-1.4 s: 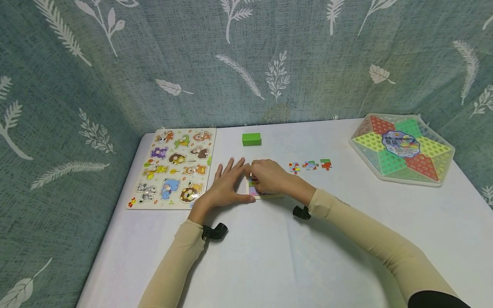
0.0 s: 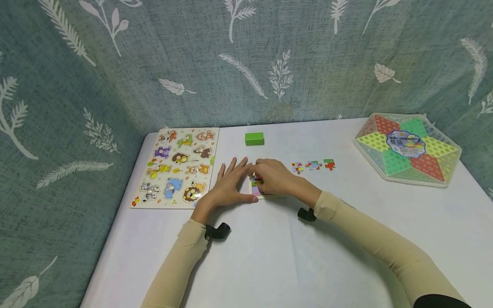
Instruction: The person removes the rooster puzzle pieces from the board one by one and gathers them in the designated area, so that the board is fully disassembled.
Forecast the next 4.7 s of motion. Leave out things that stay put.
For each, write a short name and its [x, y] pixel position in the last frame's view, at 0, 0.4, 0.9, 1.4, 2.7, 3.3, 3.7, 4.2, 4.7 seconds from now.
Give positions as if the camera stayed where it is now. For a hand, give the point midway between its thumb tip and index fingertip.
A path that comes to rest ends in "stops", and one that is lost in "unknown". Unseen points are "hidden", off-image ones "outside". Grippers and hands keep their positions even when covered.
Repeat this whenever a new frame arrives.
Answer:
green and pale blue jigsaw edge piece: [255, 181] [256, 180] [257, 178] [266, 175] [300, 179] [300, 180] [300, 179] hidden hidden
right hand: [249, 181] [247, 179] [249, 179] [254, 176] [288, 180] [289, 182] [289, 181] [278, 179] [265, 181]

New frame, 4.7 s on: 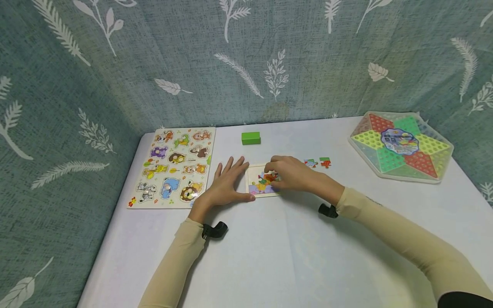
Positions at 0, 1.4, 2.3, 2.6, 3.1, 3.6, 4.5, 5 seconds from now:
green and orange jigsaw center piece: [263, 180] [263, 179] [263, 179] [264, 178] [275, 176] [293, 170] [313, 174] [316, 176]
right hand: [261, 179] [253, 184] [253, 181] [254, 181] [266, 179] [282, 173] [303, 177] [306, 180]

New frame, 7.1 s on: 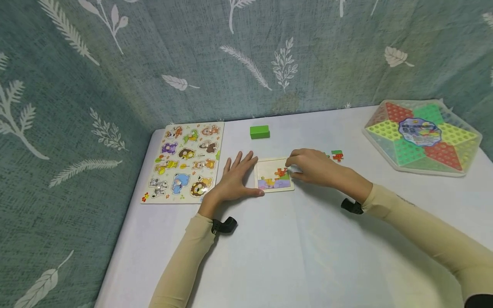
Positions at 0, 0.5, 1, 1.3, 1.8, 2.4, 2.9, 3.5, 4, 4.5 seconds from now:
red-orange jigsaw edge piece: [282, 173] [281, 172] [280, 174] [280, 174] [280, 174] [282, 170] [294, 167] [311, 165] [324, 162] [338, 162]
right hand: [283, 173] [272, 176] [272, 176] [273, 176] [272, 177] [273, 173] [286, 170] [306, 170] [319, 166] [328, 168]

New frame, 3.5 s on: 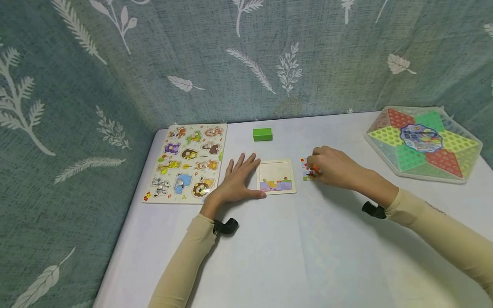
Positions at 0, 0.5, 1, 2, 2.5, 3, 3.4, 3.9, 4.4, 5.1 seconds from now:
red-orange jigsaw edge piece: [314, 168] [327, 165] [341, 165] [342, 172] stops
right hand: [308, 173] [321, 169] [331, 171] [333, 177] [332, 178] [312, 168] [287, 166] [269, 171] [257, 181] [256, 185]

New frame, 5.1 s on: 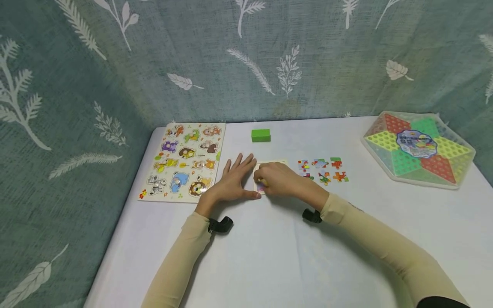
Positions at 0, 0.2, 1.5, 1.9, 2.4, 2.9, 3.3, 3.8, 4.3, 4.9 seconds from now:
purple jigsaw corner piece: [261, 185] [261, 185] [266, 182] [279, 183] [296, 184] [310, 190] [309, 194] [308, 194] hidden hidden
right hand: [253, 185] [254, 186] [255, 183] [267, 184] [286, 186] [299, 191] [300, 194] [298, 196] [295, 195] [278, 190]

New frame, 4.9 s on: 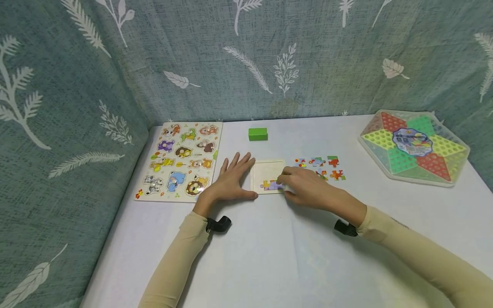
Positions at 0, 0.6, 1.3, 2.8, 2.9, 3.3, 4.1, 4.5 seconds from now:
yellow and purple jigsaw edge piece: [268, 185] [268, 185] [266, 185] [266, 184] [267, 183] [272, 183] [290, 183] [300, 183]
right hand: [275, 189] [264, 186] [260, 188] [258, 187] [258, 186] [261, 187] [280, 187] [289, 186]

